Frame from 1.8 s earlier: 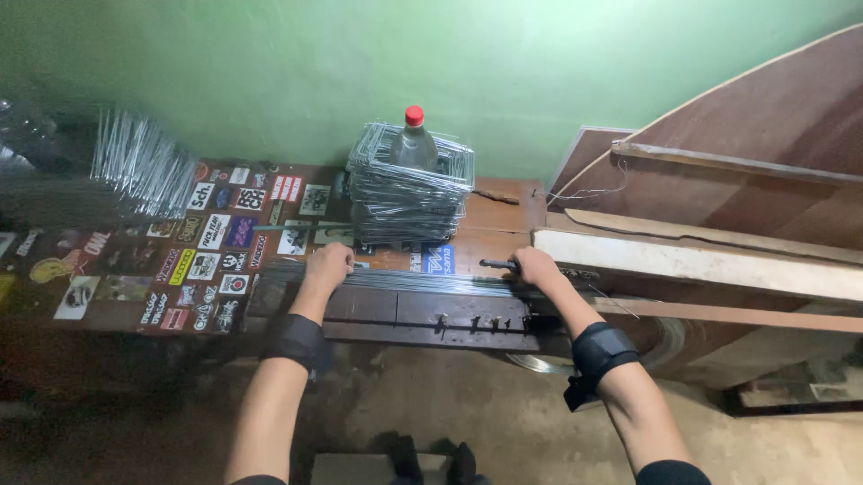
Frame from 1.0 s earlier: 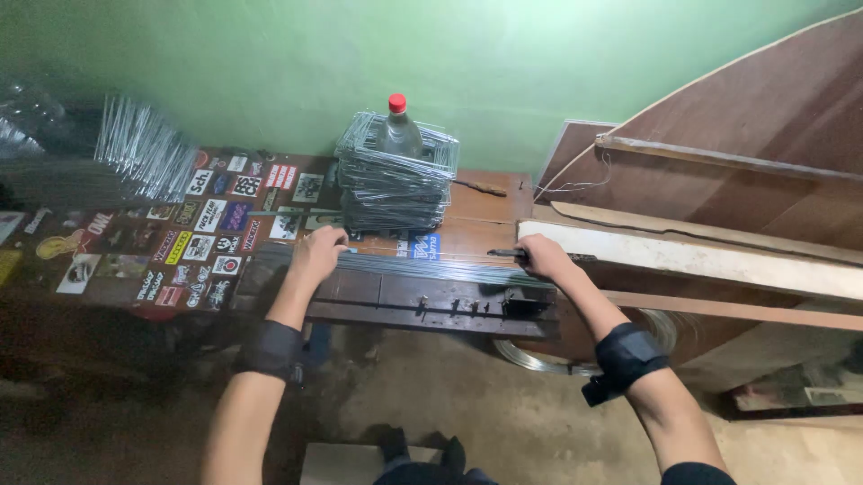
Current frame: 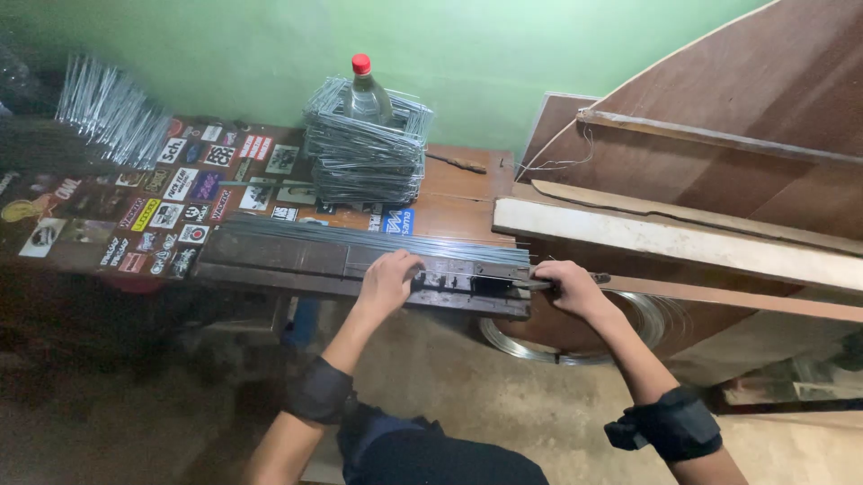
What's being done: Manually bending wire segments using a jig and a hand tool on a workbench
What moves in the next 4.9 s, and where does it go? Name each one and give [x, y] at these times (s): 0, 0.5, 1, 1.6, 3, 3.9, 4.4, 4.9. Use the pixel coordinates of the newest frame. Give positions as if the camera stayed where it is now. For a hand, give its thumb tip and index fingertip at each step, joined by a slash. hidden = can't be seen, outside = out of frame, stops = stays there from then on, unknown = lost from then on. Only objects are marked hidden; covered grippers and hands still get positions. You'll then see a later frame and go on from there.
black metal bending lever tool: [561, 282] [561, 277] [553, 284] [555, 283] [538, 226] [565, 247] [582, 285] [575, 320]
thin steel wire segment: [485, 278] [514, 282] [529, 287] [527, 283] [519, 289] [522, 296] [518, 302] [507, 302]
left hand: [413, 273]/[420, 265] [411, 273]/[418, 266] [401, 278]/[406, 272] [405, 290]/[409, 271] [405, 300]/[406, 275] stops
right hand: [550, 294]/[534, 274] [552, 293]/[533, 272] [539, 289]/[526, 277] [541, 292]/[526, 280] [520, 250]/[528, 256] [537, 257]/[544, 261] [544, 288]/[555, 281] [536, 308]/[551, 304]

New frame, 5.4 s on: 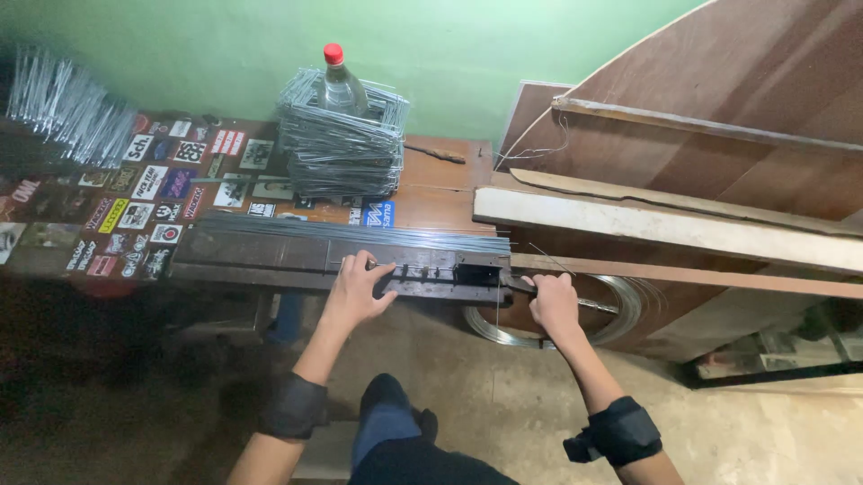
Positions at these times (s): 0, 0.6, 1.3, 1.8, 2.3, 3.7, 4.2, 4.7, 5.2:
black metal bending lever tool: [557, 295] [517, 353] [552, 317] [541, 256] [545, 263] [542, 254] [558, 274] [569, 254] [541, 228]
thin steel wire segment: [499, 290] [497, 289] [487, 277] [436, 279] [437, 283] [438, 293] stops
left hand: [394, 295]/[393, 266] [407, 265]/[384, 262] [394, 277]/[381, 274] [427, 274]/[429, 261] [436, 281]/[443, 262] [436, 276]/[444, 270] stops
right hand: [537, 294]/[535, 287] [488, 342]/[493, 344] [522, 300]/[517, 293] [507, 269]/[489, 261] [513, 275]/[495, 267] [515, 276]/[496, 268] [548, 288]/[520, 269] [536, 269]/[545, 266] [524, 242]/[526, 246]

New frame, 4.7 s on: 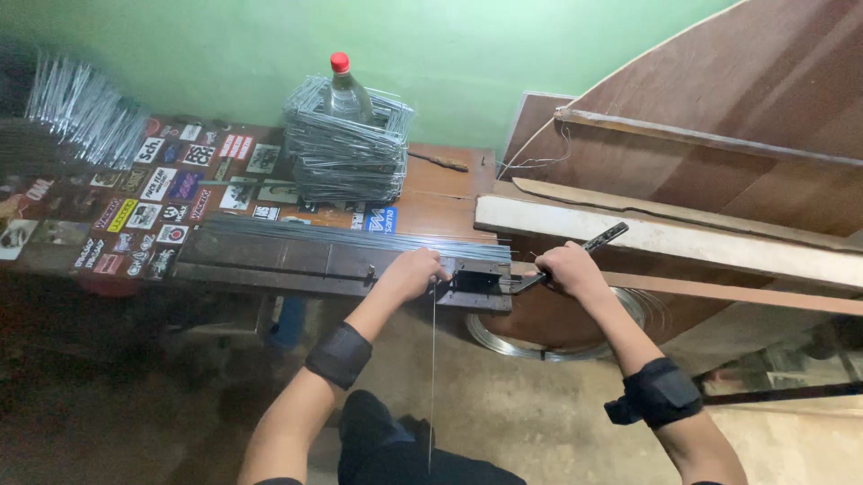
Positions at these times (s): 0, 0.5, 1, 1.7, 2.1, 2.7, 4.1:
black metal bending lever tool: [566, 259] [539, 233] [517, 218] [527, 227] [549, 244] [563, 302] [518, 369]
right hand: [533, 273]/[543, 270] [522, 246]/[524, 250] [502, 238]/[508, 241] [508, 244]/[517, 250] [522, 250]/[530, 256] [532, 301]/[539, 296] [484, 355]/[492, 358]

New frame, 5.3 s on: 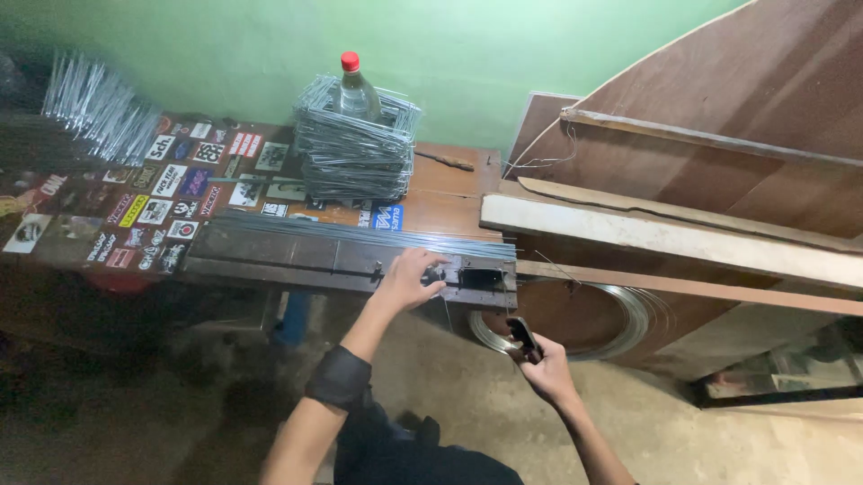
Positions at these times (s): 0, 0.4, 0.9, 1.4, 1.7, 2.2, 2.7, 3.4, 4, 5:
black metal bending lever tool: [537, 357] [556, 313] [528, 285] [547, 294] [562, 296] [577, 266] [562, 236] [532, 217] [530, 224] [560, 250]
thin steel wire segment: [445, 299] [416, 301] [405, 300] stops
left hand: [443, 287]/[444, 263] [432, 279]/[435, 253] [410, 277]/[405, 258] [405, 278]/[417, 268] [401, 276]/[425, 273] [404, 275]/[421, 271] [405, 276]/[421, 270] [403, 273]/[421, 269] [405, 274]/[413, 266] [403, 278]/[413, 266]
right hand: [510, 351]/[510, 336] [522, 310]/[508, 289] [498, 284]/[488, 265] [522, 296]/[509, 274] [540, 297]/[527, 274] [548, 272]/[547, 261] [543, 251]/[533, 243] [512, 234]/[506, 235] [509, 243]/[518, 246] [536, 256]/[541, 261]

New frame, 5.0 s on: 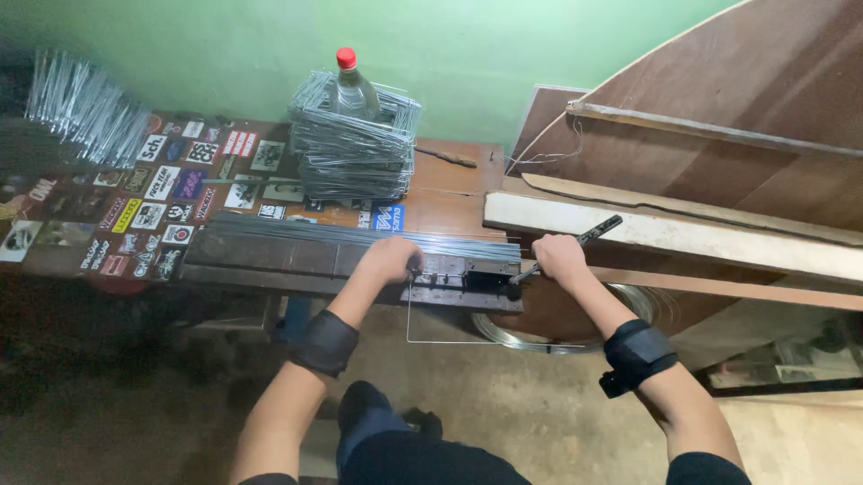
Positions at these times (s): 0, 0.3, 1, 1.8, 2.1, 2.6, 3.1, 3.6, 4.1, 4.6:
black metal bending lever tool: [566, 248] [574, 265] [574, 299] [576, 304] [566, 311] [533, 347] [528, 347] [537, 345] [559, 296] [540, 278]
thin steel wire segment: [410, 304] [409, 304] [409, 304] [409, 304] [411, 303] [405, 307] [406, 308] [403, 303] [444, 297] [440, 330]
right hand: [542, 254]/[547, 259] [547, 262]/[549, 264] [548, 297]/[554, 292] [542, 302]/[551, 292] [545, 316]/[541, 299] [511, 358]/[502, 344] [494, 353]/[490, 340] [506, 349]/[494, 334] [526, 292]/[514, 280] [505, 284]/[495, 275]

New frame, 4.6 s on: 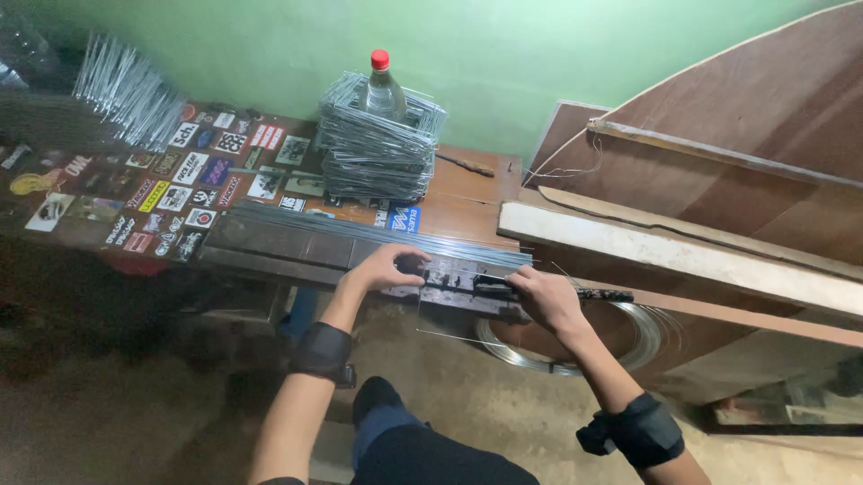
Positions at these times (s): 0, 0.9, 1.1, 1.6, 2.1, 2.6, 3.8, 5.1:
black metal bending lever tool: [556, 288] [574, 307] [570, 310] [576, 309] [594, 310] [586, 252] [548, 231] [572, 259]
thin steel wire segment: [452, 333] [453, 348] [453, 346] [463, 341] stops
left hand: [419, 284]/[428, 262] [425, 290]/[427, 269] [421, 287]/[429, 269] [428, 290]/[432, 267] [426, 285]/[437, 270] [424, 279]/[443, 274] [418, 276]/[434, 264] [417, 281]/[433, 263]
right hand: [520, 292]/[510, 283] [547, 305]/[535, 283] [548, 305]/[538, 287] [557, 305]/[549, 287] [568, 306]/[558, 286] [563, 267]/[556, 261] [524, 249]/[532, 254] [548, 260]/[553, 266]

